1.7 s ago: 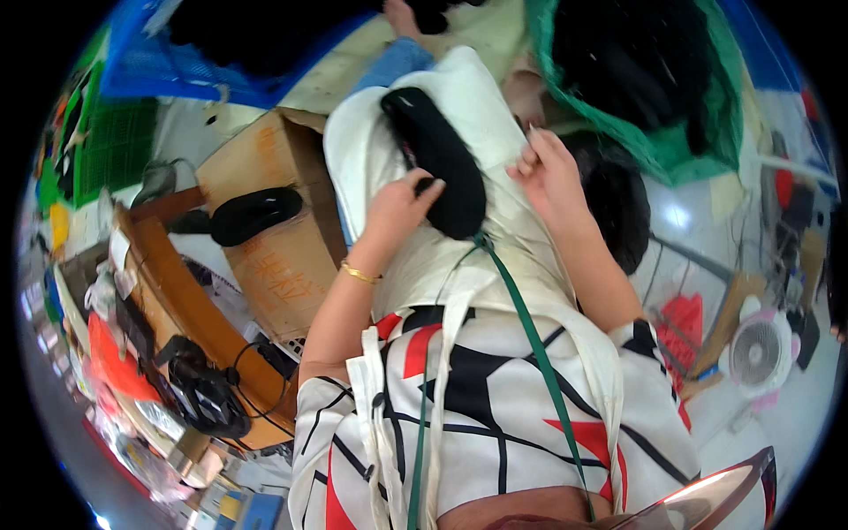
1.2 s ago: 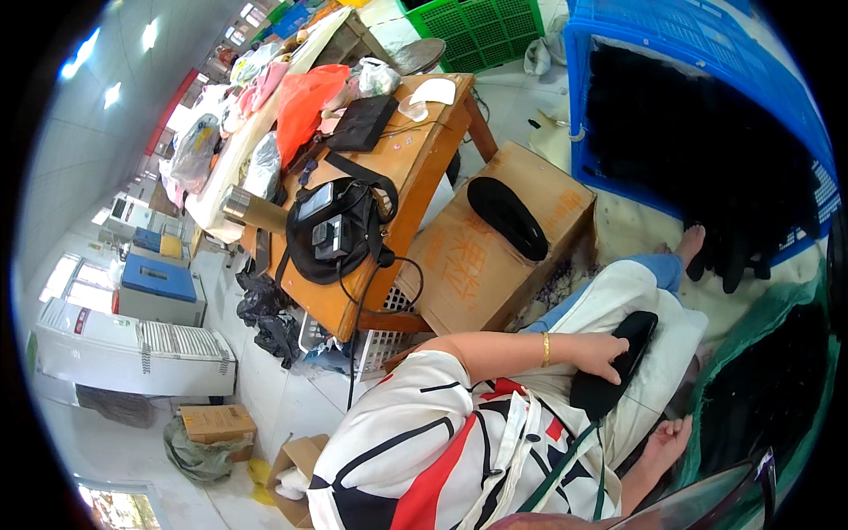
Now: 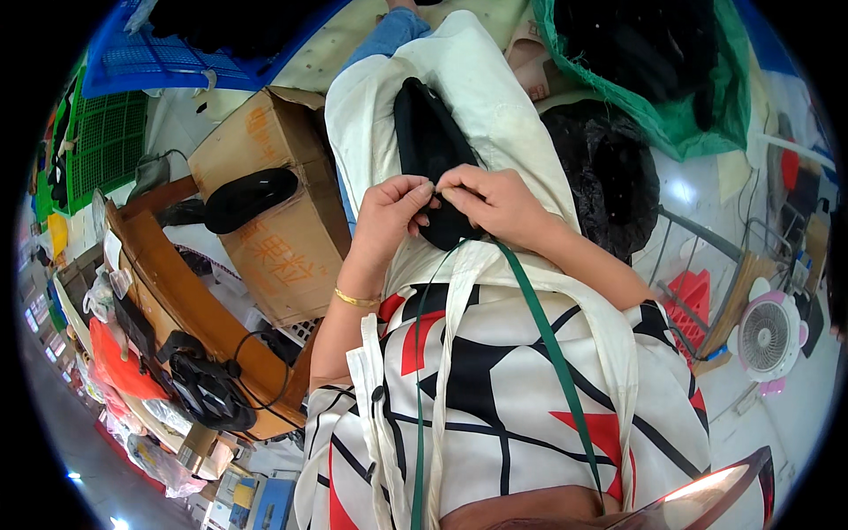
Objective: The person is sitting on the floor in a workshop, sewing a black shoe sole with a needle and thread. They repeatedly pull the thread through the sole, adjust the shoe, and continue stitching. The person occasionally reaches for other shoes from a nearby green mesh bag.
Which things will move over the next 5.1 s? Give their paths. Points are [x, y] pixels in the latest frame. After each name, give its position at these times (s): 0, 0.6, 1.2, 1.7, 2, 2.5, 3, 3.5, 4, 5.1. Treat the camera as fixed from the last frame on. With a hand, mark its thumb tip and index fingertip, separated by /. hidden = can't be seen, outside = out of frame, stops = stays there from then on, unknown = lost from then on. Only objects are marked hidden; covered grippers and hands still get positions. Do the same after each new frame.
sewing needle with black thread: [436, 188] [438, 190] [441, 190] [454, 191] [456, 191] [457, 194] hidden hidden hidden [439, 185]
small silver rhinestone ornament: [432, 187] [434, 189] [435, 188] [448, 191] [449, 189] [450, 192] [448, 191] [437, 195] hidden hidden
left hand: [426, 185]/[433, 188] [421, 182]/[429, 187] [424, 186]/[427, 180] [443, 194]/[440, 189] [444, 193]/[442, 186] [444, 197]/[441, 192] [449, 199]/[448, 195] [442, 199]/[437, 193] [443, 212]/[442, 201] [448, 223]/[451, 209]
right hand: [454, 190]/[449, 188] [456, 198]/[450, 192] [458, 198]/[454, 199] [459, 197]/[461, 203] [464, 199]/[464, 203] [465, 199]/[464, 205] [452, 191]/[450, 180] [456, 184]/[457, 171] [437, 215]/[447, 206] [462, 187]/[462, 183]

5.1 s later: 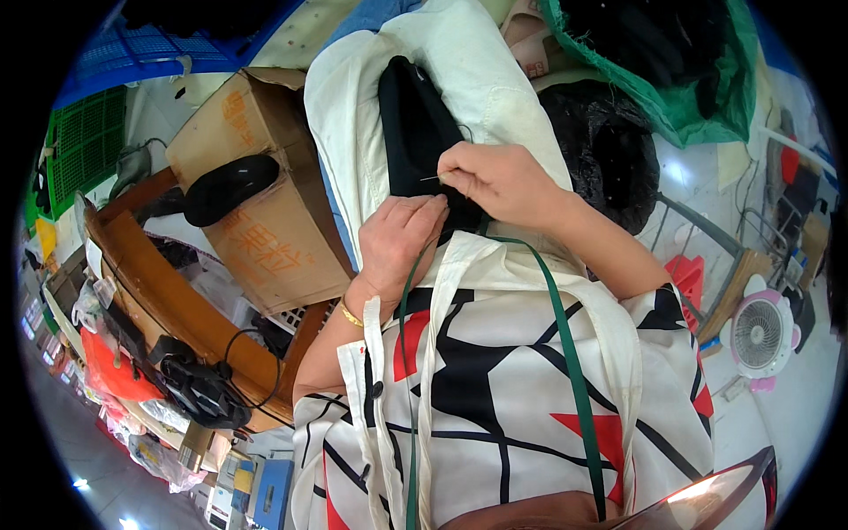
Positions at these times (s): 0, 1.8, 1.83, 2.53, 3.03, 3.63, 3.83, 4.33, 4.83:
sewing needle with black thread: [431, 178] [419, 193] [420, 193] [417, 90] [452, 140] [456, 130] [522, 80] [439, 190] [446, 199]
left hand: [440, 216]/[444, 202] [442, 218]/[444, 202] [442, 218]/[444, 201] [435, 212]/[435, 199] [432, 206]/[430, 194] [437, 207]/[437, 193] [435, 207]/[434, 196] [431, 206]/[420, 195] [431, 213]/[423, 202]
right hand: [456, 179]/[457, 175] [436, 185]/[433, 176] [436, 182]/[433, 175] [415, 111]/[415, 124] [480, 184]/[470, 171] [467, 149]/[468, 148] [587, 38]/[567, 30] [461, 192]/[459, 188] [471, 202]/[474, 200]

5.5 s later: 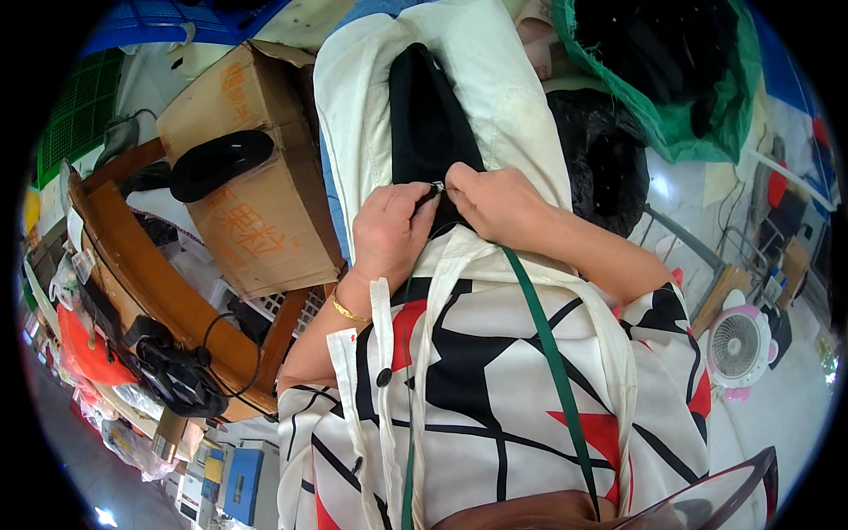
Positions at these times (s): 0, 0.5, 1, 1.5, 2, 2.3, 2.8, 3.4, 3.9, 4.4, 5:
black cloth shoe: [432, 132] [427, 128] [420, 122] [423, 134] [422, 166] [412, 175] [420, 59] [431, 127] [426, 122] [428, 127] [434, 175]
sewing needle with black thread: [445, 188] [419, 178] [421, 180] hidden hidden hidden hidden [453, 164] [429, 150] [456, 146] [481, 99]
right hand: [455, 196]/[463, 188] [436, 175]/[446, 169] [431, 174]/[441, 169] [389, 120]/[402, 132] [353, 74]/[357, 100] [348, 83]/[351, 106] [346, 94]/[349, 118] [474, 169]/[468, 160] [450, 158]/[453, 154] [478, 150]/[479, 143] [356, 17]/[349, 23]

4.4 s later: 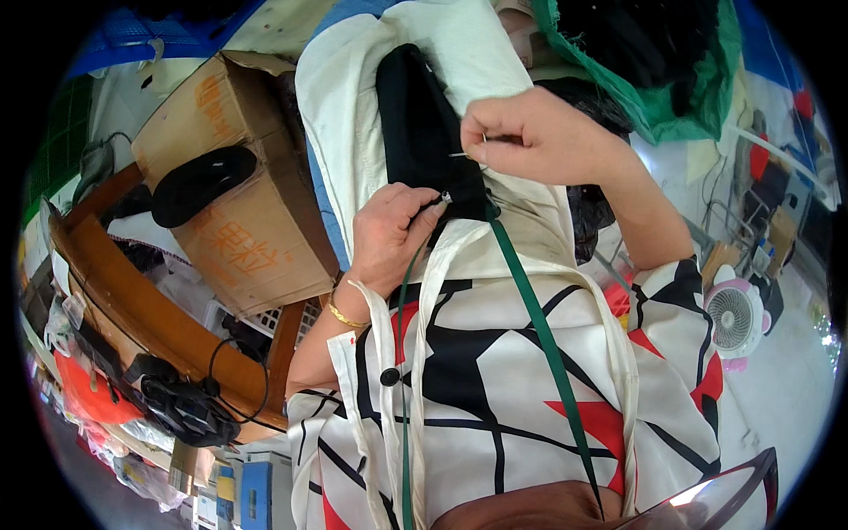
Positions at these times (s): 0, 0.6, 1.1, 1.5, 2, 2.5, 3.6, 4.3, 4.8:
black cloth shoe: [423, 132] [432, 181] [430, 162] [430, 146] [367, 132] [363, 178] [367, 148] [374, 151] [370, 144]
sewing needle with black thread: [458, 155] [488, 109] [522, 59] [557, 12] [685, 139] [669, 132] [341, 72] [344, 85] [397, 42]
small silver rhinestone ornament: [445, 197] [445, 199] [443, 189] [442, 182] [414, 186] [382, 191] [340, 122] [347, 123] [327, 118]
left hand: [438, 211]/[435, 199] [441, 210]/[436, 204] [437, 188]/[435, 178] [418, 199]/[390, 206] [349, 197]/[331, 190] [288, 117]/[298, 93] [342, 137]/[323, 128] [344, 134]/[338, 135] [327, 116]/[312, 107]
right hand: [481, 158]/[481, 150] [383, 33]/[370, 38] outside outside [705, 134]/[697, 121] [672, 150]/[666, 140] [367, 121]/[352, 104] [361, 124]/[373, 104] [405, 58]/[430, 57]

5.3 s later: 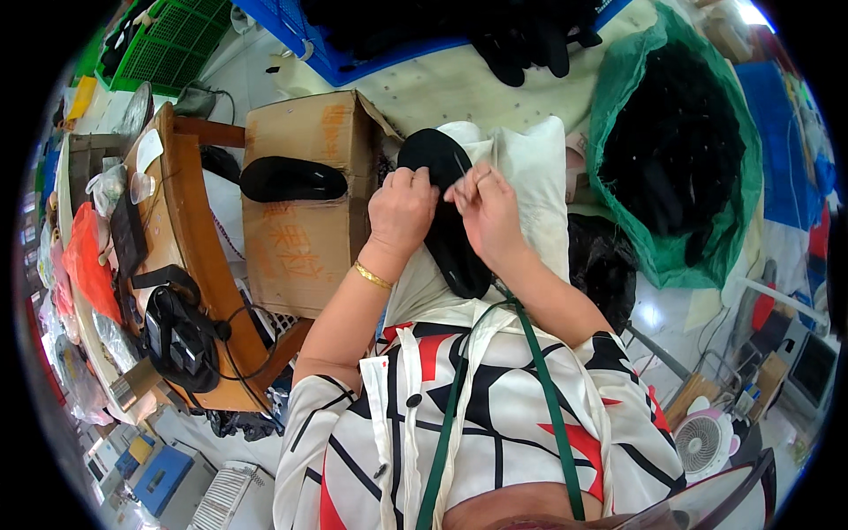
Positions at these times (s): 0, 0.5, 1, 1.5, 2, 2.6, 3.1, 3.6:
black cloth shoe: [448, 217] [456, 205] [458, 210] [438, 215] [437, 213] [431, 206] stops
sewing needle with black thread: [460, 164] [451, 226] [445, 200] [441, 178] stops
left hand: [433, 190]/[425, 173] [444, 194]/[439, 181] [458, 179]/[423, 172] [424, 168]/[418, 177] stops
right hand: [481, 171]/[470, 192] [454, 242]/[460, 248] [471, 306]/[467, 283] [450, 194]/[450, 194] [448, 194]/[448, 191] [443, 197]/[446, 190] [451, 194]/[452, 187] [447, 191]/[451, 187]

